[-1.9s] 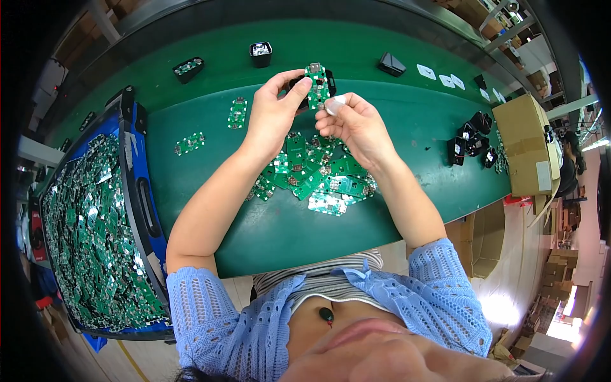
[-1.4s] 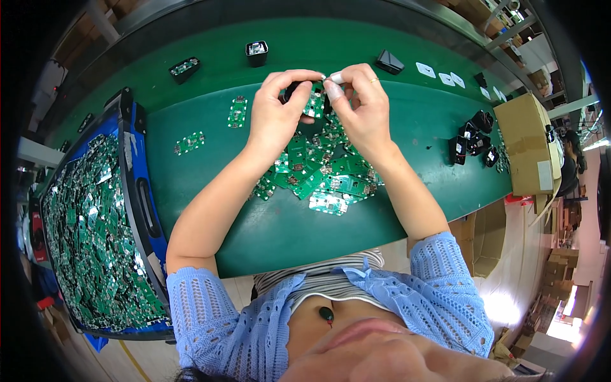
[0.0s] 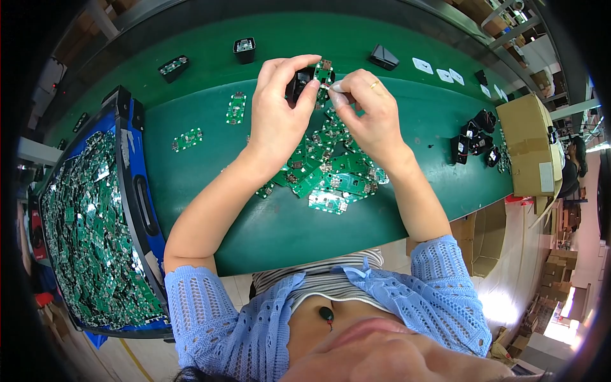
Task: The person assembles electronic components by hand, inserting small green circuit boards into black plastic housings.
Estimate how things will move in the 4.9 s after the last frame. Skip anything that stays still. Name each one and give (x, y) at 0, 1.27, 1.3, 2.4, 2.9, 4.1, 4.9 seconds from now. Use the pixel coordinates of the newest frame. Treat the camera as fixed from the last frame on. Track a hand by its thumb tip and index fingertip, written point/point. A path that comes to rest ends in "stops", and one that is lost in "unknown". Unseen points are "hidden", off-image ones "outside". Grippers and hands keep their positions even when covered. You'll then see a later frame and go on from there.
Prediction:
black plastic housing: (304, 84) (313, 98) (315, 98) (329, 99) (322, 88) (326, 81) (273, 34)
small green circuit board: (324, 82) (333, 87) (335, 88) (342, 92) (321, 111) (322, 82) (288, 60)
black plastic housing: (384, 57) (384, 57) (384, 57) (384, 57) (384, 57) (384, 57) (344, 54)
left hand: (315, 82)/(316, 58) (324, 96)/(329, 78) (324, 98)/(330, 80) (330, 99)/(330, 86) (327, 99)/(327, 82) (313, 78)/(310, 62) (279, 33)/(259, 25)
right hand: (336, 96)/(341, 91) (336, 96)/(348, 95) (337, 96)/(348, 96) (359, 93)/(365, 77) (337, 112)/(332, 92) (323, 93)/(328, 75) (348, 68)/(353, 55)

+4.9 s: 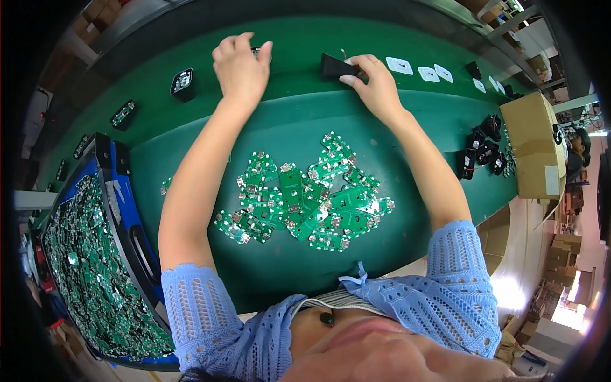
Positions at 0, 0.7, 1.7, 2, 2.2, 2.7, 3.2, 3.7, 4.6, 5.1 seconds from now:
black plastic housing: (255, 53) (228, 92) stops
small green circuit board: (269, 105) (227, 87) stops
black plastic housing: (339, 68) (293, 120) (302, 133) (302, 145) (302, 144) (315, 143) (304, 151) (300, 154) (305, 159) (305, 152)
small green circuit board: hidden hidden (352, 121) (318, 115) (317, 112) (324, 114) (322, 123) (325, 129) (331, 129) (324, 115)
left hand: (263, 45)/(240, 37) (284, 98)/(285, 88) (298, 111)/(301, 106) (305, 114)/(306, 108) (303, 115)/(305, 108) (311, 111)/(314, 103) (323, 127)/(315, 96) (314, 120)/(318, 100) (332, 123)/(331, 117) (321, 120)/(319, 90)
right hand: (344, 78)/(349, 63) (325, 120)/(333, 112) (372, 129)/(373, 119) (348, 124)/(359, 114) (345, 119)/(356, 108) (344, 121)/(356, 114) (332, 117)/(340, 108) (340, 118)/(344, 115) (349, 128)/(350, 122) (347, 132)/(347, 129)

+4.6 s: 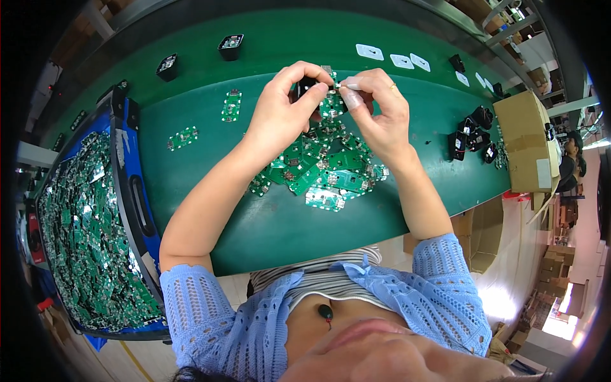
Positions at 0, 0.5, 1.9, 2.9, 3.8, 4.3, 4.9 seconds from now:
black plastic housing: (309, 92) (309, 86) (309, 90) (315, 96) (333, 90) (324, 96) (325, 100)
small green circuit board: (330, 92) (325, 80) (323, 80) (320, 100) (337, 89) (334, 95) (336, 100)
left hand: (331, 86)/(331, 83) (322, 83)/(322, 59) (322, 85)/(324, 61) (322, 84)/(328, 84) (326, 84)/(329, 74) (332, 95)/(329, 80) (338, 103)/(333, 88)
right hand: (346, 92)/(347, 86) (344, 96)/(345, 93) (330, 95)/(340, 90) (347, 102)/(354, 89) (344, 91)/(355, 91) (345, 105)/(350, 102) (354, 105)/(361, 105)

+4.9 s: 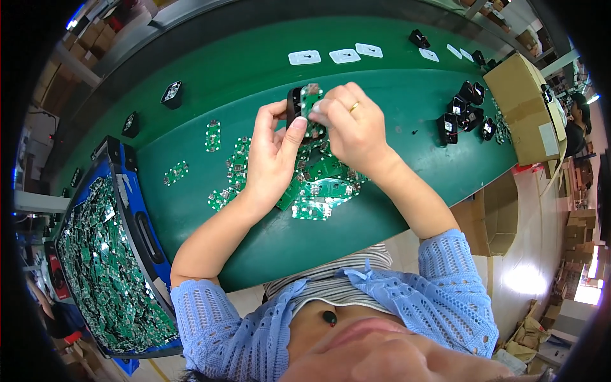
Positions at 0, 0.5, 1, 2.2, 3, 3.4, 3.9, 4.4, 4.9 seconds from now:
black plastic housing: (302, 112) (294, 110) (279, 100) (206, 82) stops
small green circuit board: (311, 110) (294, 109) (278, 101) (211, 80) stops
black plastic housing: (448, 129) (448, 129) (448, 129) (282, 112) (286, 126) (286, 130) (300, 122) (288, 134) (290, 133)
small green circuit board: hidden hidden hidden hidden (350, 138) (292, 113) (294, 121) (295, 135) (292, 125)
left hand: (302, 116)/(297, 102) (281, 110)/(289, 98) (289, 100)/(286, 89) (279, 113)/(285, 106) (273, 122)/(278, 116) (276, 125)/(280, 119) (283, 121)/(282, 117) (296, 129)/(291, 120) (292, 130)/(288, 121)
right hand: (320, 113)/(326, 112) (306, 120)/(312, 97) (297, 117)/(299, 87) (337, 112)/(331, 98) (362, 138)/(370, 129) (317, 117)/(331, 107) (312, 124)/(327, 119) (304, 124)/(306, 116) (308, 130)/(309, 122)

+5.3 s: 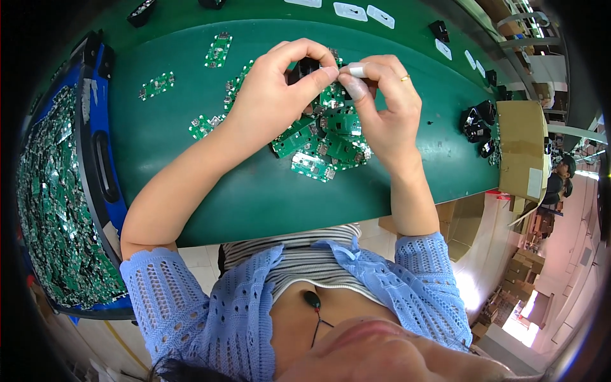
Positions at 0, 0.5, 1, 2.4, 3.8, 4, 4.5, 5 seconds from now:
black plastic housing: (305, 73) (309, 69) (311, 72) (313, 69) (311, 54) (324, 38) outside outside
small green circuit board: (332, 76) (333, 60) (336, 65) (307, 86) (312, 54) (324, 38) outside outside
black plastic housing: (471, 122) (471, 122) (471, 122) (471, 122) (471, 122) (471, 122) (471, 122) (449, 104)
left hand: (332, 73)/(329, 67) (325, 68)/(326, 41) (326, 72)/(335, 46) (315, 72)/(318, 55) (311, 50)/(312, 38) (330, 35)/(329, 22) outside outside
right hand: (343, 79)/(352, 72) (350, 80)/(356, 73) (348, 80)/(352, 74) (328, 95)/(334, 76) (317, 75)/(321, 43) (336, 52)/(336, 26) (438, 77)/(457, 81) (448, 112)/(452, 115)

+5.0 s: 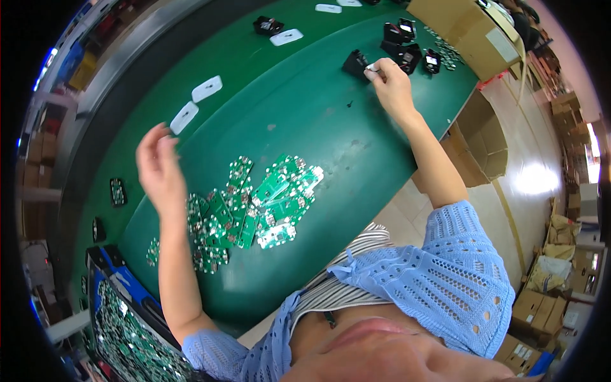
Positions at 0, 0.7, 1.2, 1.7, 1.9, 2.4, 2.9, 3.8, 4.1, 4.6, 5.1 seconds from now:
black plastic housing: (151, 143) (143, 161) stops
small green circuit board: (151, 142) (141, 159) stops
black plastic housing: (358, 65) (194, 176) (189, 174) (185, 173) (191, 172) (199, 178) (207, 173) (198, 192) (201, 189) (194, 193) (195, 195)
small green circuit board: hidden hidden (246, 163) (246, 162) (229, 146) (207, 155) (217, 161) (221, 170) (226, 170) (210, 167) (211, 167)
left hand: (165, 136)/(162, 125) (203, 172)/(193, 157) (194, 169)/(193, 158) (192, 167)/(188, 156) (195, 166)/(192, 157) (208, 167)/(205, 156) (206, 161)/(209, 150) (210, 170)/(208, 166) (218, 170)/(214, 163) (211, 178)/(190, 158) (209, 180)/(190, 157)
right hand: (368, 70)/(374, 68) (206, 150)/(185, 134) (262, 164)/(246, 143) (254, 157)/(249, 144) (238, 135)/(237, 129) (222, 147)/(224, 139) (225, 155)/(231, 143) (226, 167)/(226, 158) (229, 164)/(227, 158) (230, 165)/(228, 162) (233, 170)/(230, 170)

